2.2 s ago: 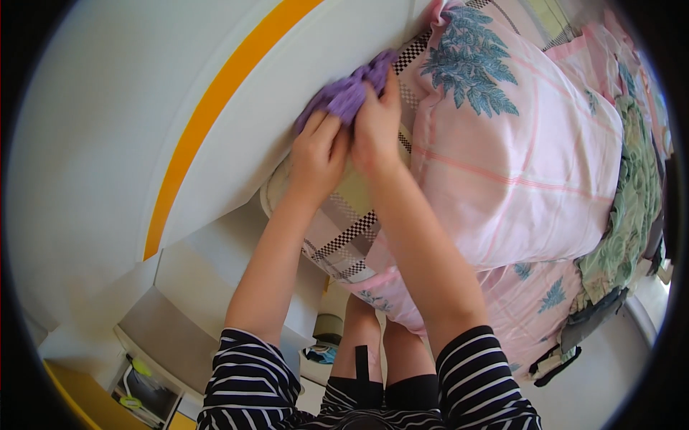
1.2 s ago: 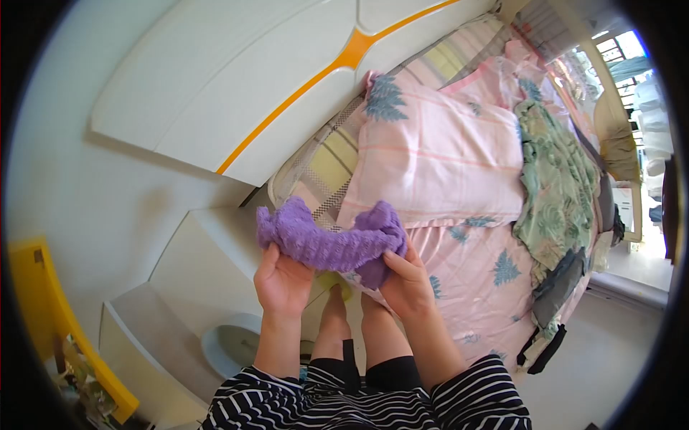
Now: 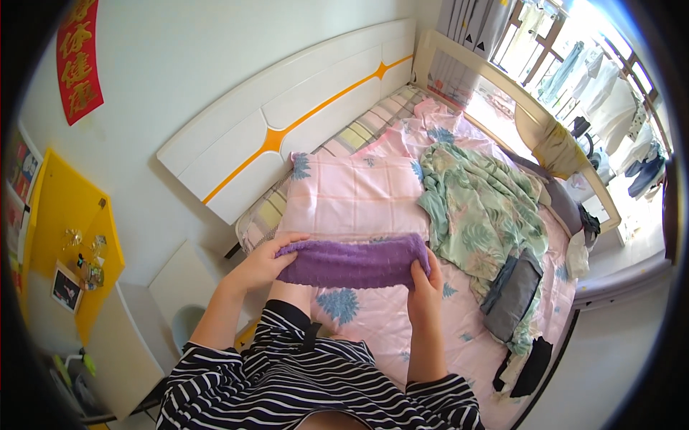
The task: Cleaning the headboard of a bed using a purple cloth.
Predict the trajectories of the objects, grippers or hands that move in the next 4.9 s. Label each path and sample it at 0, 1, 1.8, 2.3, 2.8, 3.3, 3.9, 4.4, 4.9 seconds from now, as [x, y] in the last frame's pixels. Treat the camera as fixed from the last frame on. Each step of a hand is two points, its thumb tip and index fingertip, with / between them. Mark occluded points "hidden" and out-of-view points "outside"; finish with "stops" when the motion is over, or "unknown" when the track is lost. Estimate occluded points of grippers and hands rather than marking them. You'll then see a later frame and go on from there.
purple cloth: [353, 264] [289, 68] [273, 73] [286, 67] [327, 45] [288, 64] [299, 60] [340, 38] [303, 60]
left hand: [292, 256]/[304, 234] [250, 75]/[249, 69] [264, 89]/[262, 76] [282, 81]/[278, 70] [323, 51]/[323, 45] [280, 76]/[278, 65] [295, 68]/[291, 59] [337, 46]/[334, 38] [296, 67]/[297, 58]
right hand: [410, 261]/[409, 243] [322, 73]/[323, 66] [271, 76]/[277, 64] [288, 70]/[287, 58] [328, 51]/[324, 40] [289, 65]/[285, 57] [304, 65]/[296, 54] [343, 42]/[338, 35] [306, 64]/[301, 55]

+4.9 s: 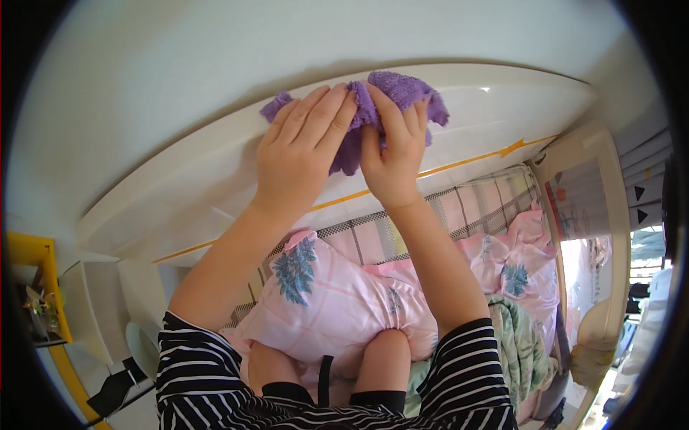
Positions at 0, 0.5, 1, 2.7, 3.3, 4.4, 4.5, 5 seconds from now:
purple cloth: [361, 113] [305, 243] [206, 171] [233, 192] [310, 165] [411, 143] [388, 154] [307, 164]
left hand: [327, 130]/[342, 101] [277, 231]/[285, 219] [185, 198]/[162, 171] [213, 214]/[210, 200] [277, 192]/[291, 173] [382, 164]/[401, 145] [360, 176]/[376, 158] [289, 194]/[283, 174]
right hand: [367, 122]/[360, 89] [317, 233]/[321, 206] [234, 184]/[218, 163] [250, 213]/[228, 201] [318, 182]/[301, 162] [392, 159]/[414, 137] [370, 174]/[386, 149] [303, 188]/[288, 169]

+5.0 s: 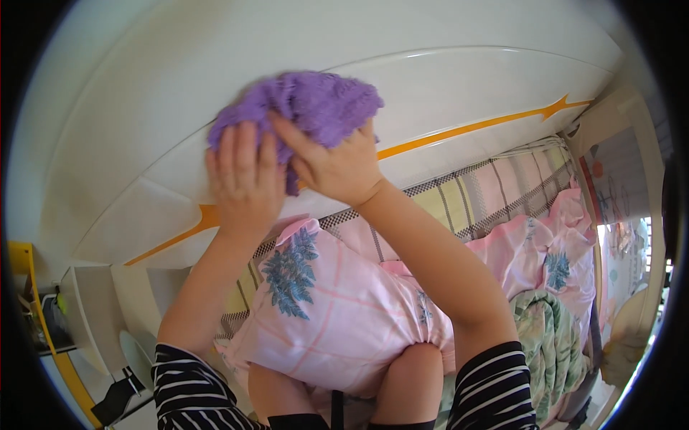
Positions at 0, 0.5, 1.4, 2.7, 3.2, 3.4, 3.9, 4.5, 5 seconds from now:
purple cloth: [296, 113] [278, 157] [349, 105] [522, 70] [360, 160] [284, 192] [378, 156] [471, 125] [282, 187]
left hand: [274, 163]/[260, 130] [247, 193]/[247, 166] [308, 146]/[317, 105] [498, 87]/[518, 66] [315, 190]/[338, 164] [248, 219]/[266, 198] [341, 185]/[354, 163] [434, 156]/[453, 132] [253, 225]/[262, 200]
right hand: [292, 150]/[262, 115] [301, 182]/[268, 163] [363, 133]/[346, 91] [500, 80]/[528, 64] [336, 181]/[369, 148] [279, 222]/[284, 186] [371, 178]/[370, 152] [466, 138]/[476, 117] [286, 206]/[283, 182]

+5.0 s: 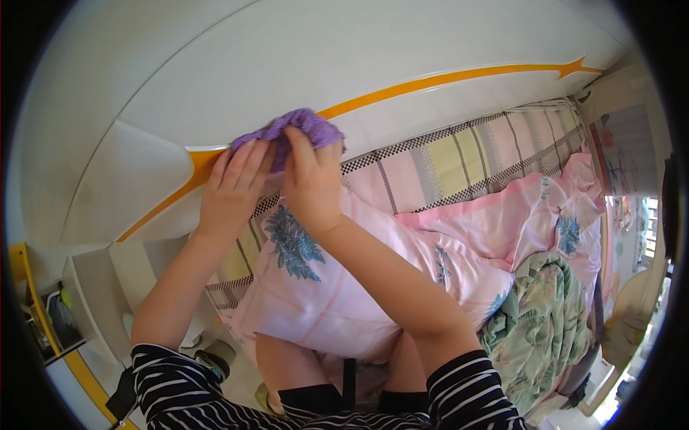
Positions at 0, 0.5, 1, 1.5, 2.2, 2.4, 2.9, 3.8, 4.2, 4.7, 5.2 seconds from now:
purple cloth: [285, 133] [225, 160] [315, 166] [162, 107] [339, 187] [321, 202] [187, 88] [362, 116] [386, 111] [290, 148] [337, 162]
left hand: [252, 180]/[262, 150] [206, 186]/[202, 156] [284, 175]/[293, 149] [162, 149]/[150, 125] [311, 179]/[317, 161] [278, 193]/[291, 181] [139, 151]/[119, 127] [342, 154]/[344, 131] [341, 156]/[354, 134] [283, 195]/[278, 172] [305, 199]/[314, 180]
right hand: [290, 154]/[286, 126] [238, 193]/[226, 160] [325, 155]/[318, 140] [179, 119]/[141, 106] [346, 178]/[343, 164] [348, 168]/[341, 153] [229, 77]/[230, 29] [347, 134]/[370, 96] [380, 125]/[431, 87] [267, 171]/[303, 133] [326, 161]/[357, 153]

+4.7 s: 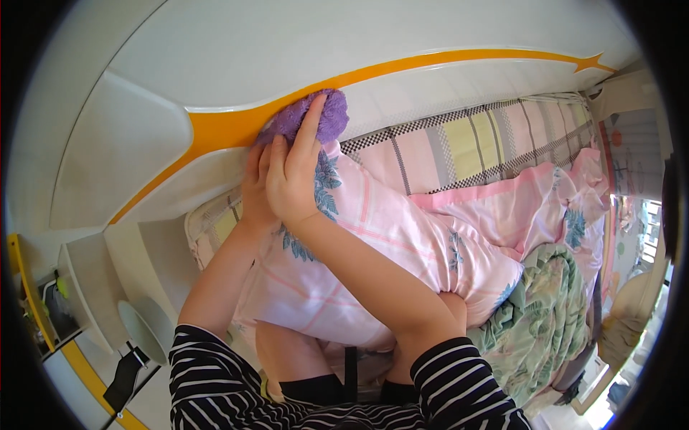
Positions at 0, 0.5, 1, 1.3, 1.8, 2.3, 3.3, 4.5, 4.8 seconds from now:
purple cloth: [301, 118] [349, 138] [359, 99] [371, 126] [403, 82] [427, 78] [449, 57] [485, 51] [511, 52]
left hand: [291, 171]/[285, 145] [313, 177]/[323, 156] [335, 150]/[336, 122] [348, 161]/[356, 144] [371, 134]/[380, 104] [394, 130]/[399, 99] [411, 113]/[419, 79] [446, 95]/[460, 64] [474, 87]/[495, 63]
right hand: [276, 142]/[318, 101] [337, 136]/[370, 129] [350, 100]/[400, 82] [379, 118]/[406, 115] [393, 90]/[442, 68] [412, 84]/[460, 66] [440, 66]/[482, 48] [478, 56]/[510, 41] [514, 53]/[536, 47]

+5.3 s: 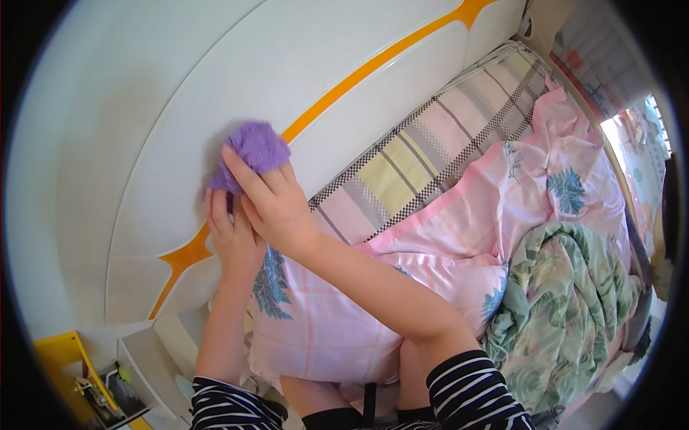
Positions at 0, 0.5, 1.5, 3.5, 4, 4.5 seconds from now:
purple cloth: [248, 156] outside outside outside hidden hidden
left hand: [255, 206]/[237, 184] [325, 44]/[333, 11] outside unknown
right hand: [243, 188]/[232, 139] outside outside outside unknown

